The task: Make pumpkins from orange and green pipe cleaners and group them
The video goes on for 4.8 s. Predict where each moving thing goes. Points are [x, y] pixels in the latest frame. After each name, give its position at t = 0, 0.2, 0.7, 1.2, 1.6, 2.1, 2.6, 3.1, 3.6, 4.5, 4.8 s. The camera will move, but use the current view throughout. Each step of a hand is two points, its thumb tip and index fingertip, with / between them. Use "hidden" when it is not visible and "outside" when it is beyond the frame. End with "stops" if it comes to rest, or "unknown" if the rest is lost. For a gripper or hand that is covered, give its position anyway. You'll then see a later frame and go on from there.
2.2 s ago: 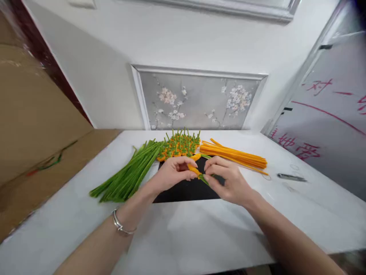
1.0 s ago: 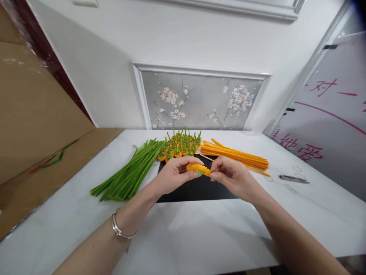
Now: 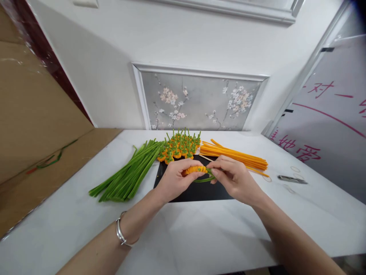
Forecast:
orange pipe-cleaner coil pumpkin on a green stem: [196, 170] [195, 168] [196, 169] [197, 170] [198, 168] [198, 171] [201, 170] [200, 173] [204, 160] [208, 177] [208, 180]
left hand: [202, 173]/[205, 170] [202, 171]/[204, 169] [204, 178]/[207, 165] [202, 172]/[203, 169] [201, 171]/[203, 167] [204, 176]/[206, 168] [203, 173]/[203, 170] [206, 177]/[205, 173] [201, 161]/[201, 160] [210, 178]/[209, 177] [207, 178]/[207, 184]
right hand: [214, 170]/[207, 171] [215, 170]/[206, 170] [211, 171]/[212, 174] [211, 171]/[212, 176] [215, 169]/[214, 175] [208, 173]/[210, 169] [208, 175]/[210, 171] [208, 178]/[206, 171] [210, 168]/[206, 163] [213, 170]/[209, 177] [209, 174]/[206, 178]

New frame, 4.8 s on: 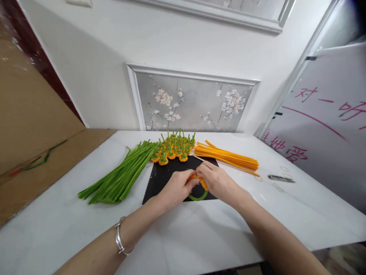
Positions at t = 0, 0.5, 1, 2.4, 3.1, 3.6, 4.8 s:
orange pipe-cleaner coil pumpkin on a green stem: [200, 181] [191, 178] [191, 177] [191, 175] [192, 175] [192, 176] [190, 172]
left hand: [200, 179]/[199, 185] [196, 174]/[196, 178] [197, 182]/[195, 167] [195, 185]/[197, 168] [193, 183]/[196, 172] [197, 185]/[199, 166] [182, 178]/[194, 163]
right hand: [202, 175]/[199, 179] [214, 162]/[210, 163] [200, 171]/[195, 173] [197, 173]/[201, 178] [199, 174]/[198, 177] [197, 171]/[202, 179] [201, 176]/[196, 169]

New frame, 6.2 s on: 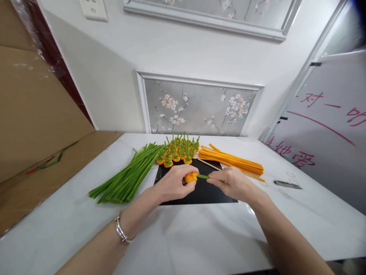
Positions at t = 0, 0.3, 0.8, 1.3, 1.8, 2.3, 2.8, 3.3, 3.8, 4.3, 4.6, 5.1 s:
orange pipe-cleaner coil pumpkin on a green stem: [191, 177] [193, 176] [195, 175] [196, 175] [193, 174] [194, 174] [193, 173] [196, 171] [197, 168] [201, 165] stops
left hand: [193, 181]/[200, 178] [196, 183]/[200, 167] [200, 184]/[201, 170] [201, 185]/[201, 170] [196, 178]/[199, 173] [198, 181]/[199, 169] [194, 178]/[198, 170] [195, 179]/[200, 165] [198, 169]/[198, 166] [198, 170]/[201, 177] [201, 174]/[203, 182] [202, 178]/[203, 179]
right hand: [208, 180]/[219, 188] [203, 187]/[201, 178] [203, 175]/[199, 175] [205, 174]/[200, 176] [203, 175]/[197, 172] [202, 172]/[198, 174] [206, 171]/[203, 177] [200, 174]/[198, 170] [201, 171]/[204, 178] [205, 167]/[207, 178] [204, 165]/[205, 176] [204, 167]/[210, 184]

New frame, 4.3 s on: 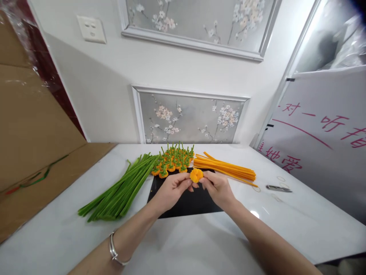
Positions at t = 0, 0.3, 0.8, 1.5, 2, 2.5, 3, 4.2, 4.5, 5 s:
orange pipe-cleaner coil pumpkin on a green stem: [196, 176] [195, 174] [196, 175] [191, 179] [191, 180] [190, 179] [188, 180] [189, 180] [192, 182] [188, 182]
left hand: [194, 181]/[197, 188] [197, 185]/[199, 193] [198, 189]/[199, 189] [195, 182]/[195, 178] [192, 180]/[192, 175] [193, 182]/[193, 177] [191, 184]/[194, 179] [194, 181]/[194, 176] [196, 183]/[196, 178] [199, 185]/[198, 183]
right hand: [200, 178]/[203, 188] [200, 176]/[201, 186] [199, 177]/[206, 194] [193, 185]/[194, 187] [199, 177]/[196, 180] [198, 182]/[194, 177] [198, 182]/[192, 183] [198, 180]/[192, 183] [200, 179]/[196, 183] [193, 182]/[192, 187]

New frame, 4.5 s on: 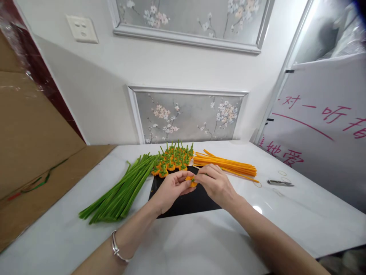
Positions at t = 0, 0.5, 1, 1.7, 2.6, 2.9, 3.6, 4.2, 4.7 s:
left hand: [195, 181]/[195, 177] [198, 184]/[198, 182] [194, 178]/[193, 180] [192, 178]/[190, 178] [188, 175]/[190, 174] [190, 180]/[198, 180] [190, 179]/[197, 180] [190, 181]/[195, 178] [191, 177]/[195, 180]
right hand: [200, 177]/[196, 182] [192, 181]/[191, 185] [196, 177]/[193, 175] [196, 176]/[191, 170] [196, 179]/[191, 180] [198, 175]/[193, 178] [192, 177]/[191, 182] [197, 177]/[197, 182] [197, 180]/[197, 185]

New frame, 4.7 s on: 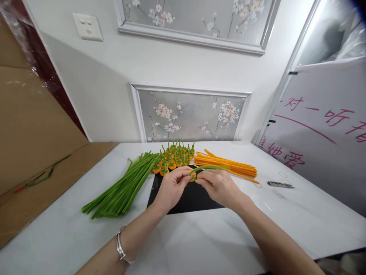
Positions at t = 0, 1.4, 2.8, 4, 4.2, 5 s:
left hand: [193, 176]/[196, 178] [194, 179]/[200, 179] [196, 176]/[201, 170] [197, 180]/[197, 168] [197, 183]/[199, 170] [197, 184]/[195, 167]
right hand: [198, 179]/[197, 184] [201, 181]/[197, 179] [199, 175]/[198, 177] [202, 176]/[196, 176] [204, 177]/[200, 176] [201, 175]/[199, 173]

